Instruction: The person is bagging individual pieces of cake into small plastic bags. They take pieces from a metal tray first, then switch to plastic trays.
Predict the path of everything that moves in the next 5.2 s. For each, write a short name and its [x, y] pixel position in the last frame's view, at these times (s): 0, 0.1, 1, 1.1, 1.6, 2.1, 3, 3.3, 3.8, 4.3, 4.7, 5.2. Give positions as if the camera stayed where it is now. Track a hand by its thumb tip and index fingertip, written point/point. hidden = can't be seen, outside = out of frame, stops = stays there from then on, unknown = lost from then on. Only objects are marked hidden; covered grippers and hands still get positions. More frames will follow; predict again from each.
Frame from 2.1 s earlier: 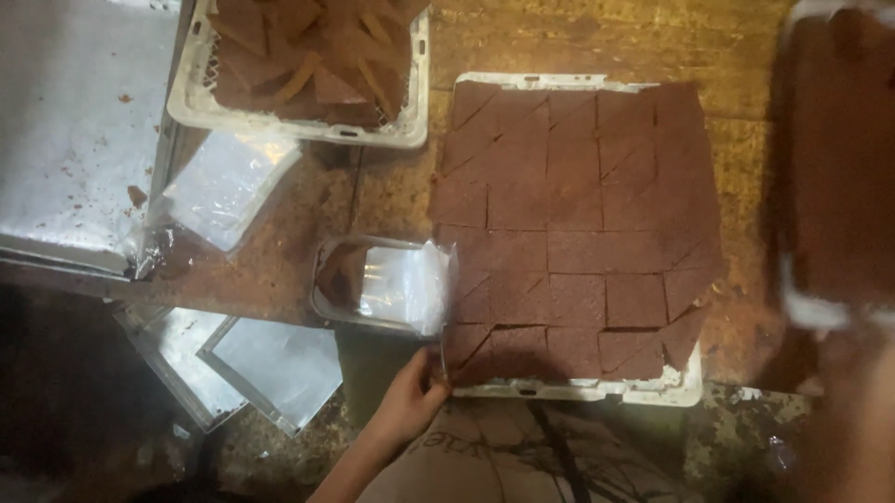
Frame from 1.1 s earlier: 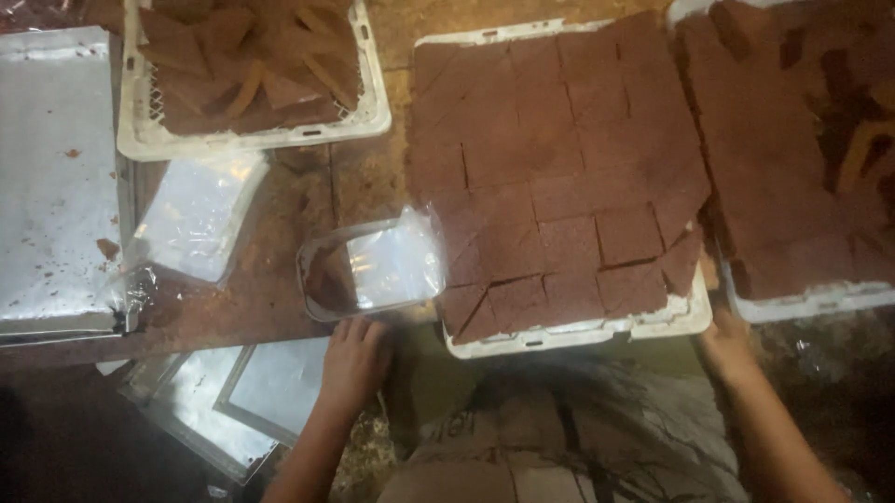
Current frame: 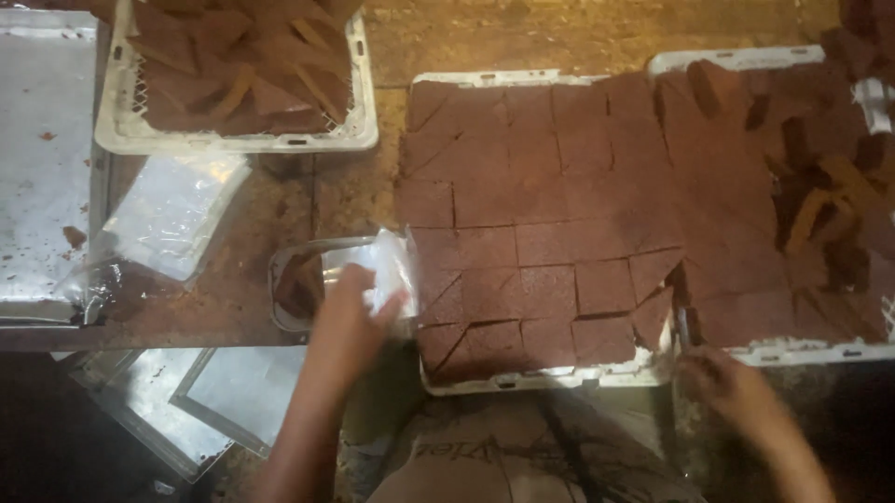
brown cake piece: [431, 197] [431, 197] [476, 255] [448, 293] hidden hidden hidden hidden hidden hidden hidden hidden
clear plastic bag: hidden hidden [399, 264] [412, 261] [451, 29] hidden hidden hidden hidden hidden hidden hidden
brown cake piece: hidden hidden hidden hidden hidden [417, 240] [430, 242] [414, 269] [458, 165] hidden hidden hidden
clear plastic bag: hidden hidden hidden hidden hidden hidden [384, 283] [389, 267] [469, 172] hidden hidden hidden
brown cake piece: hidden hidden hidden hidden hidden hidden hidden hidden [438, 266] [437, 221] [429, 278] hidden
clear plastic bag: hidden hidden hidden hidden hidden hidden hidden hidden hidden [381, 276] [409, 272] hidden
left hand: [396, 296]/[370, 305] [394, 302]/[383, 301] [404, 325]/[414, 275] [422, 324]/[430, 267] [401, 313]/[391, 294] [371, 301]/[383, 271] [388, 305]/[384, 298] [382, 309]/[390, 255] [407, 314]/[394, 292] [376, 306]/[373, 287] [439, 337]/[471, 302] [388, 308]/[383, 297]
right hand: [677, 368]/[673, 364] [672, 323]/[670, 316] [490, 282]/[488, 244] [480, 310]/[464, 289] [489, 202]/[475, 160] [437, 225]/[423, 195] [431, 267]/[424, 238] [453, 289]/[421, 265] [489, 233]/[461, 178] [437, 250]/[429, 217] [460, 312]/[437, 301] [439, 306]/[409, 275]

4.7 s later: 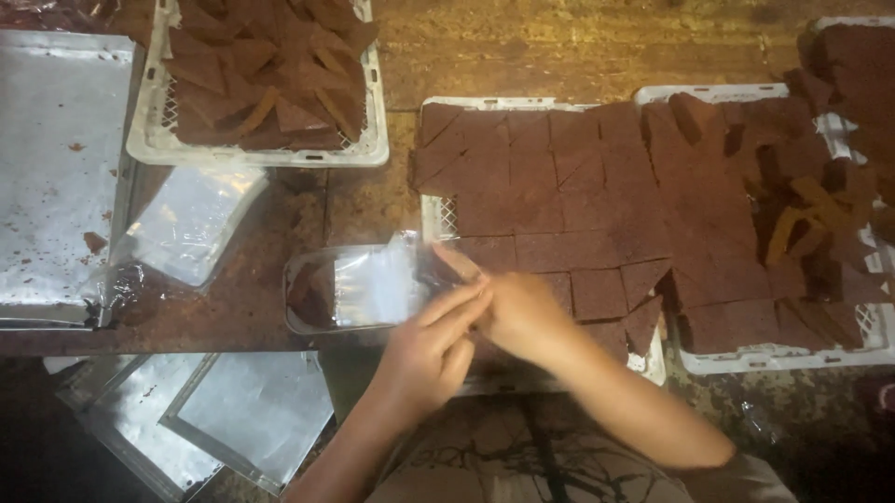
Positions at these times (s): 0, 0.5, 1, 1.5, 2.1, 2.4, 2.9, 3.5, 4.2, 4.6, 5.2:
small stack of clear plastic bags: [376, 284] [376, 284] [376, 284] [376, 284] [376, 284] [376, 284] [376, 284] [391, 289] [407, 263] [368, 281] [367, 284]
left hand: [452, 327]/[483, 293] [399, 306]/[393, 296] [389, 311]/[401, 271] [410, 322]/[417, 266] [432, 288]/[393, 256] [427, 288]/[406, 248] [418, 286]/[403, 236] [447, 341]/[427, 308] [367, 300]/[352, 286] [346, 294]/[346, 294] [324, 296]/[309, 277]
right hand: [471, 304]/[449, 294] [447, 305]/[419, 275] [461, 308]/[431, 275] [456, 312]/[445, 293] [496, 256]/[480, 215] [452, 348]/[445, 327] [452, 346]/[438, 319] [449, 299]/[441, 299] [458, 272]/[460, 251] [429, 262]/[422, 253] [445, 303]/[434, 294]

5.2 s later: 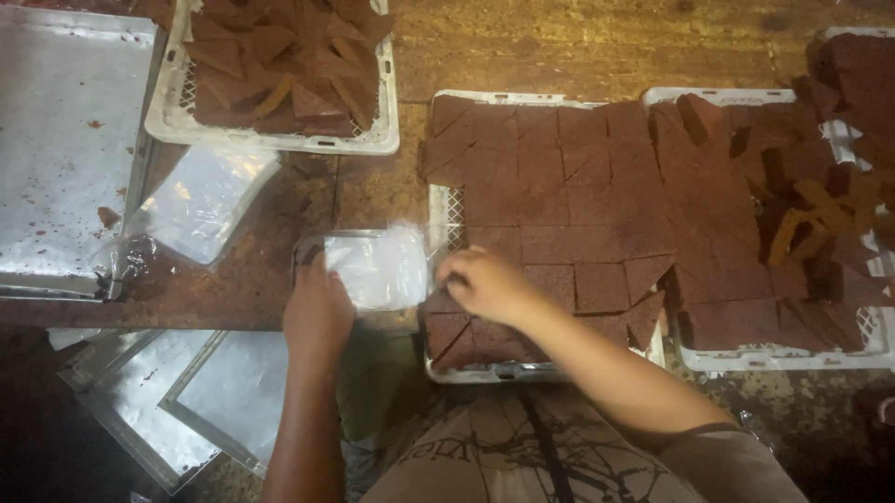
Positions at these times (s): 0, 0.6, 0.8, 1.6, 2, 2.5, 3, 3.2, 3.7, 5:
brown cake piece: [482, 240] [482, 240] [482, 257] [499, 242] [429, 273] [558, 270] [581, 272] [570, 277] [558, 285] hidden
clear plastic bag: hidden hidden hidden [394, 262] [399, 239] [482, 239] [494, 268] [502, 291] [544, 293] hidden
left hand: [332, 276]/[319, 258] [362, 262]/[361, 268] [381, 259]/[391, 277] [379, 264]/[385, 248] [411, 295]/[431, 246] [506, 284]/[515, 275] [505, 300]/[522, 292] [516, 295]/[524, 283] [562, 358]/[600, 332] [401, 341]/[410, 324]
right hand: [451, 288]/[440, 279] [463, 295]/[452, 268] [478, 272]/[474, 244] [496, 256]/[496, 226] [471, 303]/[431, 279] [571, 296]/[577, 278] [599, 295]/[604, 274] [583, 303]/[587, 283] [582, 290]/[591, 267] [496, 301]/[508, 255]

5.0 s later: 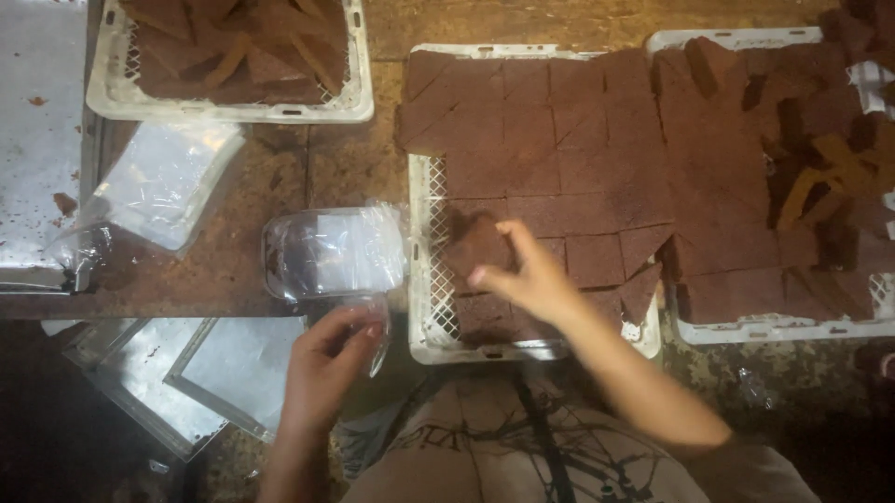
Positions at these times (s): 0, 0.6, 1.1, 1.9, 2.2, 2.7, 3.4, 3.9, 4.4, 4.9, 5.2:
brown cake piece: [480, 249] [470, 276] [472, 285] [486, 280] [608, 28] hidden hidden hidden hidden hidden hidden
clear plastic bag: [368, 328] [444, 281] [453, 278] [478, 266] [598, 54] hidden hidden hidden hidden hidden hidden
brown cake piece: hidden hidden hidden hidden [480, 268] [473, 268] [507, 292] [536, 282] [582, 284] hidden hidden
clear plastic bag: hidden hidden hidden hidden hidden [343, 252] [445, 256] [498, 260] [535, 256] [378, 50] [378, 50]
clear plastic bag: hidden hidden hidden hidden hidden hidden hidden hidden [480, 291] [475, 265] [474, 266]
left hand: [372, 333]/[381, 314] [436, 296]/[458, 256] [437, 295]/[463, 258] [484, 347]/[521, 322] [294, 248]/[271, 235] [318, 250]/[322, 246] [486, 309]/[509, 262] [517, 338]/[551, 308] [480, 323]/[465, 289] [483, 293]/[495, 286] [480, 300]/[485, 284]
right hand: [475, 284]/[488, 233] [524, 298]/[491, 282] [519, 298]/[493, 292] [498, 306]/[500, 266] [589, 219]/[612, 162] [481, 299]/[474, 249] [505, 309]/[496, 290] [530, 297]/[540, 270] [604, 280]/[576, 261] [712, 202]/[732, 187] [639, 214]/[670, 201]

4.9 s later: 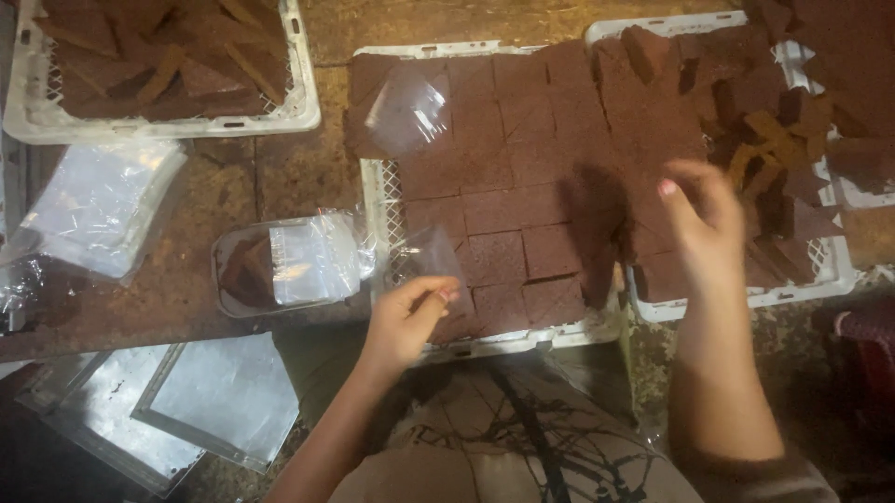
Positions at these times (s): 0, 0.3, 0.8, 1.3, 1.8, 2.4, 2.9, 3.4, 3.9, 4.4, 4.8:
clear plastic bag: [407, 112] [407, 112] [407, 112] [322, 58] [330, 76] [466, 272] [440, 333] [439, 347] [429, 353] [428, 345] [422, 350]
brown cake piece: [604, 189] [608, 190] [461, 267] hidden hidden hidden hidden hidden hidden hidden hidden
brown cake piece: hidden hidden [598, 227] [598, 227] [598, 227] [598, 227] [602, 236] [550, 217] [526, 238] [523, 232] [529, 222]
left hand: [444, 293]/[457, 285] [442, 301]/[446, 284] [449, 295]/[459, 244] [308, 71]/[306, 34] [342, 47]/[336, 82] [453, 265]/[455, 239] [428, 347]/[437, 332] [442, 333]/[446, 325] [436, 373]/[404, 300] [418, 360]/[425, 348] [418, 357]/[423, 348]
right hand: [654, 186]/[672, 170] [593, 203]/[620, 188] [474, 291]/[461, 263] [741, 177]/[823, 125] [732, 227]/[737, 205] [477, 300]/[466, 227] [590, 248]/[614, 217] [566, 241]/[564, 221] [541, 261]/[534, 244] [543, 229]/[544, 223] [549, 228]/[548, 212]

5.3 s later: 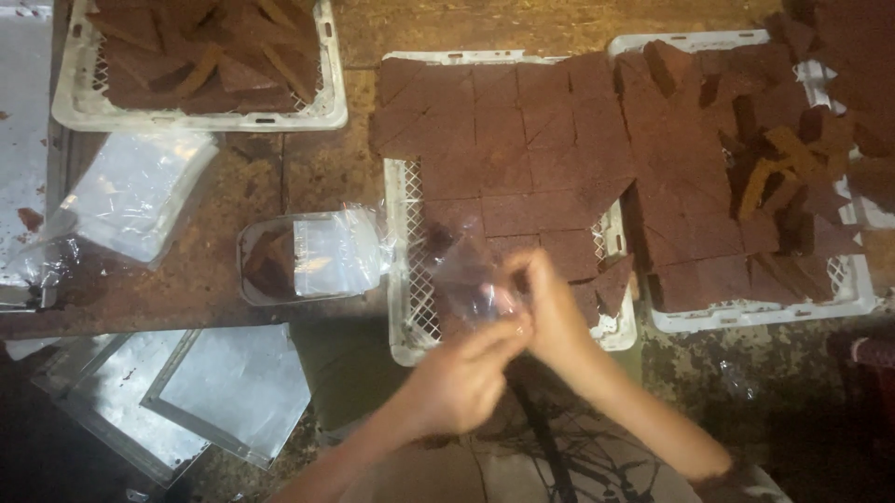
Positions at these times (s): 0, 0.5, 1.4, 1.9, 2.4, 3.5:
brown cake piece: [568, 251] [568, 251] [433, 270] [520, 271] hidden hidden
clear plastic bag: hidden [344, 245] [415, 255] [517, 266] hidden hidden
brown cake piece: hidden hidden hidden hidden [493, 267] [514, 254]
clear plastic bag: hidden hidden hidden hidden [347, 250] [507, 254]
left hand: [480, 359]/[508, 316] [347, 260]/[333, 251] [413, 295]/[427, 240] [394, 270]/[403, 249] [342, 276]/[343, 265] [430, 288]/[434, 256]
right hand: [496, 315]/[495, 278] [583, 246]/[605, 244] [474, 310]/[440, 287] [550, 279]/[521, 251] [508, 293]/[518, 271] [551, 277]/[522, 241]

